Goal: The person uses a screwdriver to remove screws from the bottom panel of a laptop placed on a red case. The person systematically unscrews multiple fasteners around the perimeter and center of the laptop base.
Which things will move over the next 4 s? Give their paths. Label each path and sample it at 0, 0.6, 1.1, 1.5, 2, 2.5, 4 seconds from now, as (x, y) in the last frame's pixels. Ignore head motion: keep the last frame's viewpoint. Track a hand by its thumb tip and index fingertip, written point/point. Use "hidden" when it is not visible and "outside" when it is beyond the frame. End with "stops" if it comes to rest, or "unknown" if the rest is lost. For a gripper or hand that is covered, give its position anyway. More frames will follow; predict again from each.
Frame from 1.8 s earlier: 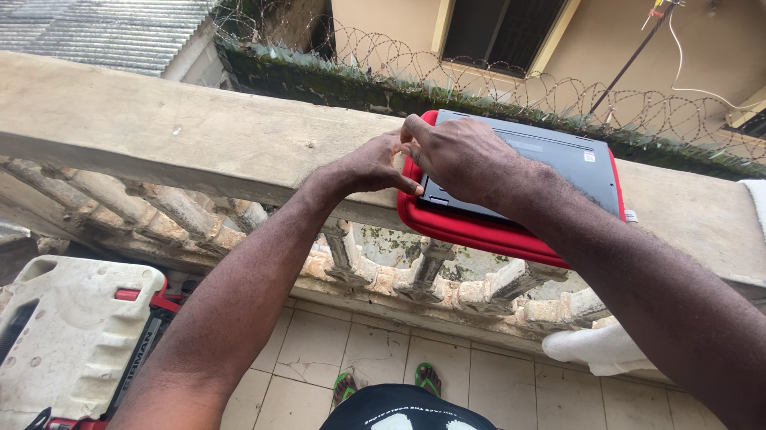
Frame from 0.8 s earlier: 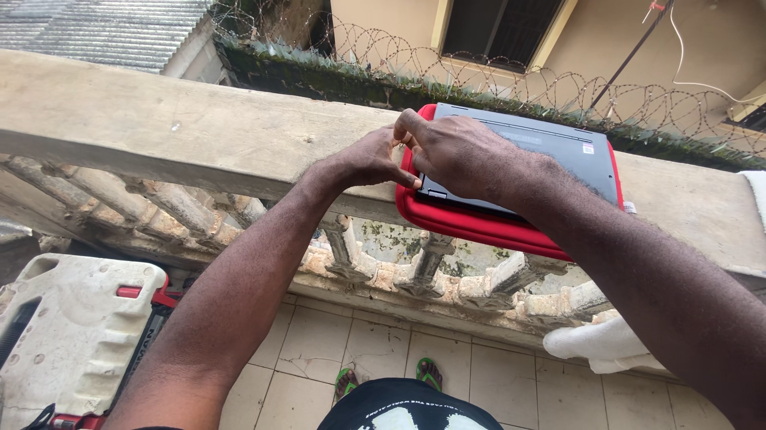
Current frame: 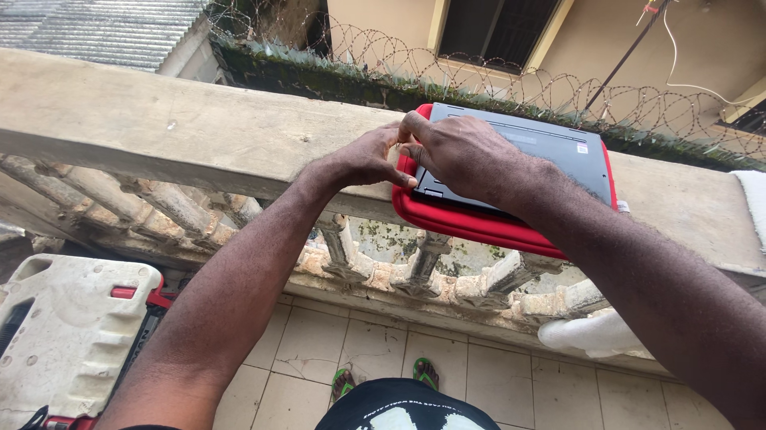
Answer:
left hand: (417, 188)/(427, 137) (417, 193)/(430, 147) (416, 190)/(425, 149) (415, 194)/(428, 139) (416, 193)/(430, 161) (413, 196)/(418, 179) (406, 188)/(413, 189)
right hand: (414, 158)/(419, 139) (410, 155)/(412, 132) (408, 147)/(414, 143) (416, 141)/(416, 130) (404, 144)/(410, 128) (409, 153)/(415, 125) (468, 162)/(470, 170)

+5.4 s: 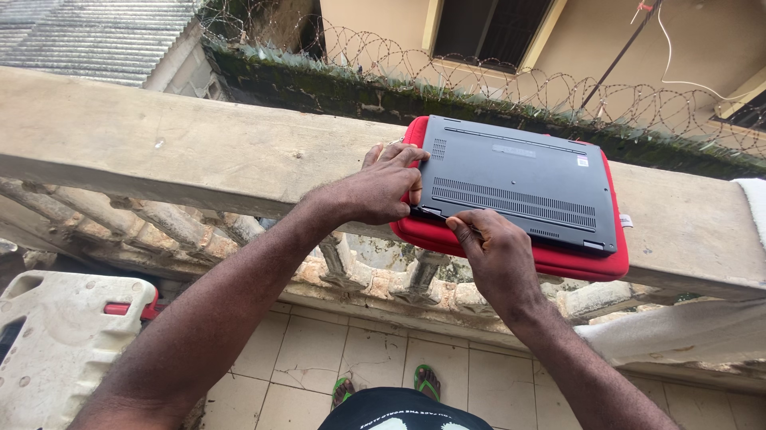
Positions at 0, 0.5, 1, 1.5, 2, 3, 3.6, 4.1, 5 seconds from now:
left hand: (400, 211)/(406, 204) (402, 211)/(407, 203) (410, 208)/(412, 202) (422, 208)/(422, 195) (414, 203)/(420, 189) (414, 220)/(412, 207) (415, 219)/(413, 207) (415, 219)/(420, 200) (417, 217)/(413, 206)
right hand: (450, 228)/(454, 226) (442, 225)/(440, 220) (445, 223)/(430, 234) (450, 220)/(432, 232) (451, 222)/(431, 234) (443, 211)/(446, 206) (439, 209)/(445, 204) (415, 186)/(416, 162) (403, 178)/(409, 168)

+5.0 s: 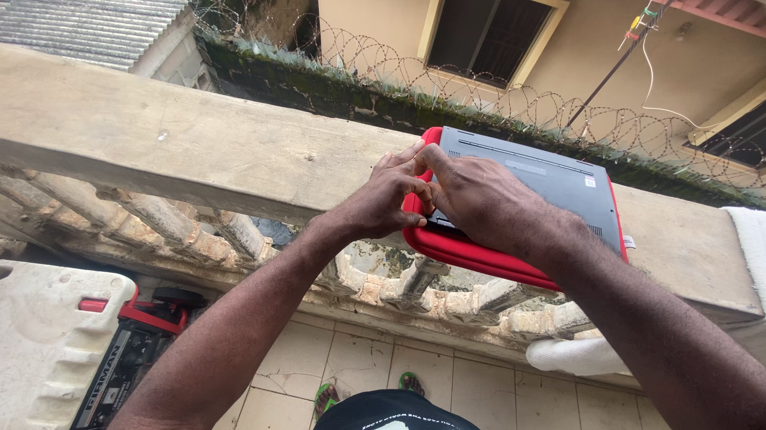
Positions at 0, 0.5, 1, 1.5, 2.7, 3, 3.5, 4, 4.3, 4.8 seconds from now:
right hand: (423, 188)/(428, 178) (422, 189)/(421, 166) (415, 188)/(425, 164) (430, 184)/(437, 164) (437, 201)/(437, 173) (429, 196)/(437, 174) (435, 205)/(423, 176) (429, 209)/(422, 181) (432, 203)/(431, 179) (429, 209)/(417, 175)

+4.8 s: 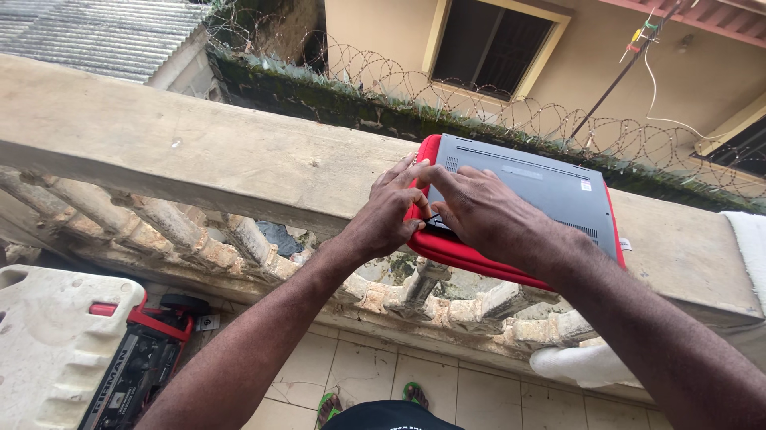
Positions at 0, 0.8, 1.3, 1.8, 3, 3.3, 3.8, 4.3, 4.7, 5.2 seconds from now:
thin precision screwdriver: (436, 215) (433, 214) (436, 216) (438, 214) (566, 216) (588, 250) (538, 232) (515, 228) (521, 222) (516, 222)
left hand: (423, 228)/(423, 222) (423, 228)/(421, 222) (422, 229)/(421, 223) (424, 228)/(427, 218) (429, 220)/(426, 204) (478, 247)/(483, 233) (487, 245)/(493, 238) stops
right hand: (429, 212)/(418, 180) (426, 201)/(432, 172) (438, 207)/(438, 186) (444, 210)/(434, 182) (584, 212)/(573, 213) (598, 248)/(599, 242) (537, 232)/(548, 230) (515, 218)/(508, 188) (522, 196)/(520, 189) (511, 202)/(505, 186)

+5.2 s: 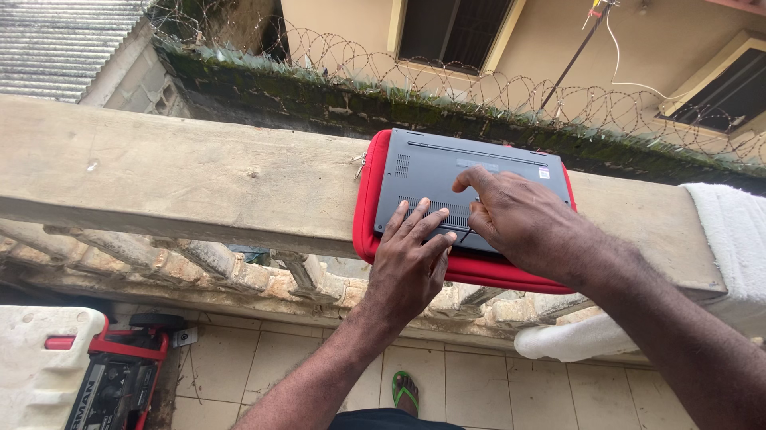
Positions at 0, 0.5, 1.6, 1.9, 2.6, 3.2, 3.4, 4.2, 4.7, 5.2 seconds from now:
thin precision screwdriver: (473, 226) (474, 224) (469, 229) (469, 228) (471, 223) (467, 231) (466, 230) (463, 234) (456, 229) hidden
left hand: (446, 250)/(450, 240) (449, 249)/(449, 239) (448, 250)/(449, 239) (447, 249)/(448, 240) (448, 246)/(448, 237) (452, 239)/(442, 236) (453, 238)/(444, 231) (449, 217)/(442, 213) (444, 219)/(434, 216) (448, 212)/(437, 208)
right hand: (465, 206)/(459, 187) (467, 201)/(472, 197) (462, 212)/(468, 185) (461, 208)/(470, 191) (453, 202)/(474, 198) (455, 198)/(470, 197) (455, 180)/(467, 186) (466, 185)/(469, 185) (454, 193)/(457, 169) (445, 189)/(454, 162)

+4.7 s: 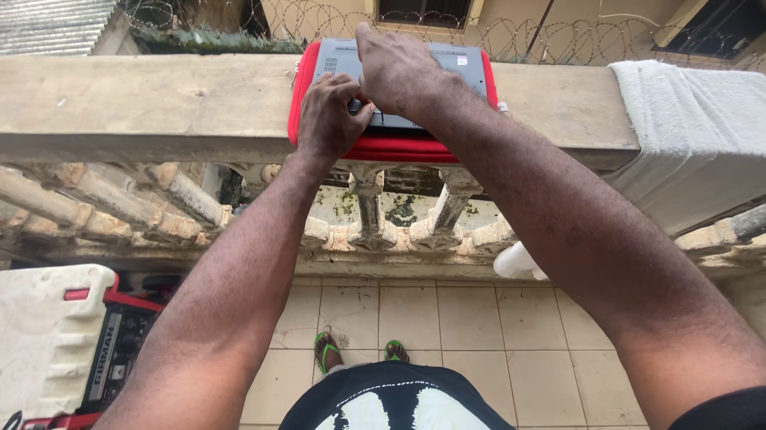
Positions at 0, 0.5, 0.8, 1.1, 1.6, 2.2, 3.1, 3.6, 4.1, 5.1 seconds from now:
right hand: (372, 78)/(374, 54) (363, 74)/(370, 48) (360, 69)/(365, 27) (365, 74)/(368, 29) (375, 90)/(374, 36) (362, 67)/(386, 33) (370, 78)/(391, 41) (371, 64)/(378, 55) (364, 62)/(382, 46) (374, 71)/(372, 47)

